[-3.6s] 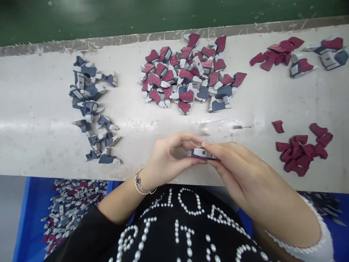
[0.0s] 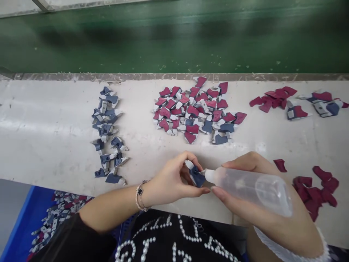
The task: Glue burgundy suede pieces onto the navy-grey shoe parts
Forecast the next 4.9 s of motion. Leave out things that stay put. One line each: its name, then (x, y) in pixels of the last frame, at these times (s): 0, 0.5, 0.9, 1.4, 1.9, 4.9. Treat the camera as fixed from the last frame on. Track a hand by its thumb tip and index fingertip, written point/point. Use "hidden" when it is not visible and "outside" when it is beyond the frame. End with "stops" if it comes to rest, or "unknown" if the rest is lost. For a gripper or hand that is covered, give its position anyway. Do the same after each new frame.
clear plastic glue bottle: (251, 188) (248, 193) (244, 202) (244, 204) (245, 205) hidden
left hand: (212, 196)/(198, 170) (212, 194)/(199, 171) (211, 195)/(199, 170) (209, 196)/(198, 169) (209, 196)/(197, 169) (207, 214)/(194, 171)
right hand: (214, 183)/(227, 178) (209, 186)/(222, 179) (205, 190)/(216, 183) (206, 195)/(217, 194) (207, 192)/(221, 193) unknown

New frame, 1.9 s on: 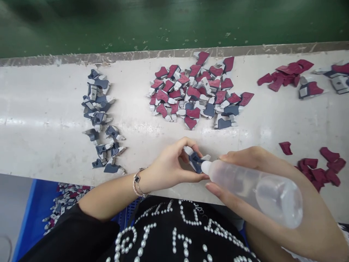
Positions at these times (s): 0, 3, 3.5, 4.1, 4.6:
burgundy suede piece: (286, 148) (286, 148) (286, 148) (283, 144) (286, 161)
clear plastic glue bottle: (255, 190) hidden (233, 146) stops
left hand: (211, 181)/(198, 156) (209, 200)/(195, 157) (208, 183)/(198, 157) (212, 179)/(202, 162) (209, 175)/(200, 160)

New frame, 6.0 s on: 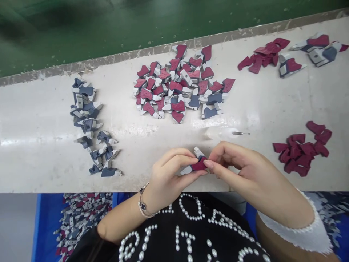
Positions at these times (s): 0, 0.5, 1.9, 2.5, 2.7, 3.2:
navy-grey shoe part: (198, 161) (202, 173) (196, 163) (196, 173) (198, 172) (194, 178)
burgundy suede piece: (199, 165) (204, 178) (195, 169) hidden hidden hidden
left hand: (207, 175)/(201, 163) (212, 192)/(204, 175) (201, 175)/(196, 159) (201, 180)/(195, 173) (203, 180)/(197, 175) (203, 187)/(192, 182)
right hand: (203, 157)/(212, 170) (206, 165)/(208, 178) (204, 169)/(193, 167) (215, 178)/(192, 173) (217, 178)/(193, 170) (203, 180)/(194, 186)

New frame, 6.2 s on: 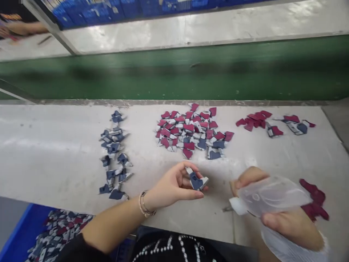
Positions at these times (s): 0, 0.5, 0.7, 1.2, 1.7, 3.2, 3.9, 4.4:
clear plastic glue bottle: (270, 196) (239, 198) (235, 195) (232, 193) (231, 200) (247, 206) (234, 199) (267, 202)
left hand: (203, 199)/(197, 173) (208, 202)/(201, 178) (209, 202)/(201, 179) (208, 200)/(202, 178) (208, 202)/(201, 178) (211, 204)/(202, 179) (210, 204)/(203, 179) (208, 200)/(200, 178)
right hand: (270, 213)/(241, 191) (213, 190)/(221, 186) (210, 189)/(219, 185) (206, 189)/(216, 187) (205, 194)/(212, 193) (216, 199)/(224, 198) (207, 190)/(213, 190) (279, 211)/(244, 184)

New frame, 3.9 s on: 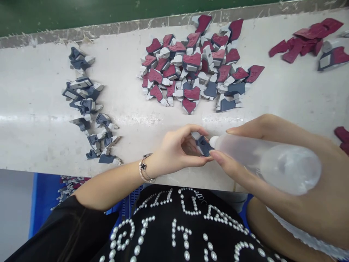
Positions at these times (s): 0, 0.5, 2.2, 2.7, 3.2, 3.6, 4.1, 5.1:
navy-grey shoe part: (203, 145) (203, 142) hidden (195, 157) (209, 160) (221, 164) (220, 163) (225, 179)
burgundy suede piece: hidden hidden hidden hidden (327, 133) (243, 177) (223, 170) (228, 186)
clear plastic glue bottle: (267, 160) outside (231, 129) stops

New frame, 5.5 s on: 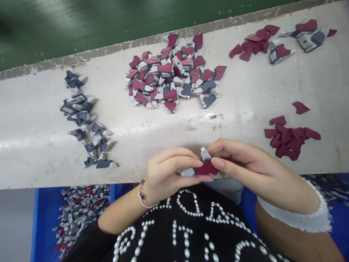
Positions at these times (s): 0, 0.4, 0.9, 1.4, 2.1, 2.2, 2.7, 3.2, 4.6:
navy-grey shoe part: (204, 163) (203, 162) (204, 163) (198, 159) (193, 166) (195, 160) (195, 167) (200, 173) hidden
burgundy suede piece: (206, 168) (205, 167) (204, 169) (198, 165) (195, 166) (195, 166) hidden hidden hidden
clear plastic glue bottle: (205, 119) (205, 119) (205, 119) (205, 119) (205, 119) (205, 119) (205, 119) (205, 119) (214, 128)
left hand: (216, 185)/(202, 166) (211, 182)/(202, 166) (210, 181)/(202, 166) (203, 174)/(196, 156) (205, 176)/(194, 168) (204, 175)/(201, 166) (201, 174)/(199, 176) (204, 182)/(200, 172) (89, 83)/(84, 79)
right hand: (208, 156)/(209, 167) (208, 159)/(206, 166) (206, 158)/(205, 170) (207, 166)/(190, 155) (213, 171)/(184, 159) (207, 169)/(184, 155) (195, 170)/(202, 183) (204, 173)/(197, 177) (213, 129)/(207, 114)

